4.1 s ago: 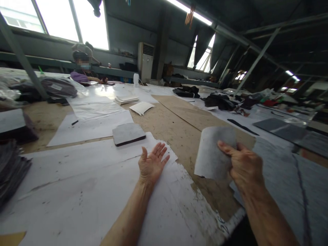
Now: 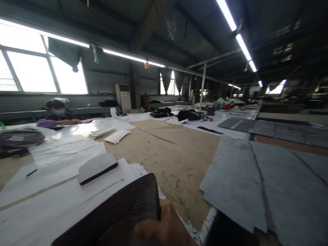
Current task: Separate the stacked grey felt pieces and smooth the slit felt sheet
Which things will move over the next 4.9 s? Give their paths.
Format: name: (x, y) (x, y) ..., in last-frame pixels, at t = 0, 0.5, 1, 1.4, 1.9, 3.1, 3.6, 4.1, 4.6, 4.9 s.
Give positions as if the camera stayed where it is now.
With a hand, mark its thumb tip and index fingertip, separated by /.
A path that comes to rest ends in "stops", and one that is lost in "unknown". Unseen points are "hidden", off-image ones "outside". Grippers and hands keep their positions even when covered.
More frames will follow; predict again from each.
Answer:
stack of grey felt pieces with maroon backing: (118, 222) (113, 211) (121, 230) outside outside (113, 242) (87, 238) (92, 233) (90, 240) (90, 231)
right hand: (132, 232)/(133, 220) (128, 235)/(133, 222) (130, 222)/(129, 206) (132, 217)/(135, 206) (124, 218)/(127, 206) (121, 204)/(123, 199) (96, 201)/(94, 192) (101, 201)/(102, 198) (101, 205)/(101, 200) (99, 204)/(100, 198)

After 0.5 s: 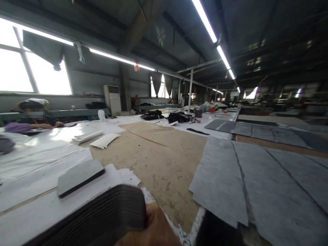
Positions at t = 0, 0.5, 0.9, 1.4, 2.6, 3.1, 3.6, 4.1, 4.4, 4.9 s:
stack of grey felt pieces with maroon backing: (97, 224) (107, 245) outside outside outside outside outside outside outside outside
right hand: outside/(120, 233) (117, 234)/(116, 216) (119, 228)/(124, 214) (111, 230)/(114, 216) (107, 215)/(110, 208) (78, 215)/(77, 204) (85, 214)/(85, 210) (84, 218)/(84, 212) (81, 218)/(84, 210) (85, 220)/(82, 211)

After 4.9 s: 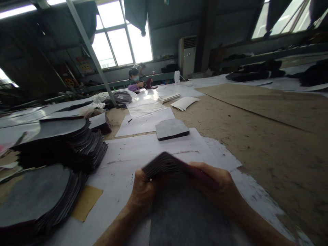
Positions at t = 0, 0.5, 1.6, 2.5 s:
stack of grey felt pieces with maroon backing: (186, 205) (182, 197) (187, 167) (175, 181)
left hand: (167, 177)/(166, 172) (169, 182)/(171, 172) (171, 154)/(173, 153) (170, 195)/(160, 166)
right hand: (190, 178)/(186, 168) (188, 184)/(188, 179) (202, 146)/(193, 137) (185, 188)/(185, 162)

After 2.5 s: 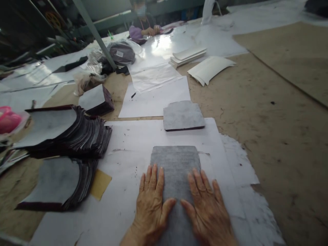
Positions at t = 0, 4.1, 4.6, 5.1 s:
stack of grey felt pieces with maroon backing: (177, 191) (186, 185) stops
stack of grey felt pieces with maroon backing: hidden outside (234, 239) (255, 245)
left hand: (170, 197)/(163, 172) (218, 231)/(206, 227) (215, 221)/(204, 213) (231, 219)/(219, 209)

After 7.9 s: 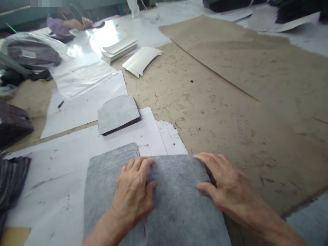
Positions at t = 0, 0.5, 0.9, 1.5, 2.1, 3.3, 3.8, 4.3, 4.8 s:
stack of grey felt pieces with maroon backing: (182, 207) (183, 207) (182, 205) (181, 205) (183, 211) (183, 212) (183, 214) stops
left hand: (148, 180)/(153, 166) (149, 180)/(154, 164) (149, 174)/(144, 181) (148, 174)/(146, 182) (146, 187)/(151, 177) (149, 181)/(148, 186) (154, 195)/(149, 192) (151, 192)/(146, 203) (151, 194)/(146, 205)
right hand: (202, 179)/(195, 160) (204, 180)/(198, 168) (203, 180)/(215, 197) (204, 182)/(218, 199) (209, 189)/(211, 177) (205, 181)/(210, 186) (200, 193)/(210, 194) (207, 193)/(215, 208) (207, 195)/(221, 211)

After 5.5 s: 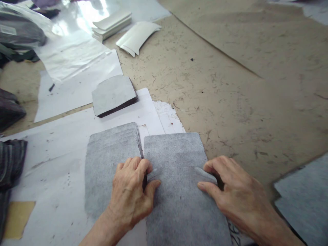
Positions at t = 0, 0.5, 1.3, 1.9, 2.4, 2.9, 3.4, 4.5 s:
stack of grey felt pieces with maroon backing: (180, 189) (181, 189) (179, 190) (181, 189) (180, 189) (182, 187) (178, 187) (178, 182)
left hand: (155, 177)/(150, 175) (149, 176)/(145, 186) (150, 179)/(144, 185) (149, 187)/(146, 185) (147, 182)/(144, 190) (145, 181)/(144, 189) (146, 181)/(145, 177) (147, 178)/(142, 175)
right hand: (206, 177)/(209, 175) (208, 176)/(210, 172) (206, 177)/(218, 169) (205, 179)/(211, 179) (211, 176)/(214, 188) (208, 178)/(212, 187) (208, 175)/(210, 172) (208, 174)/(217, 176)

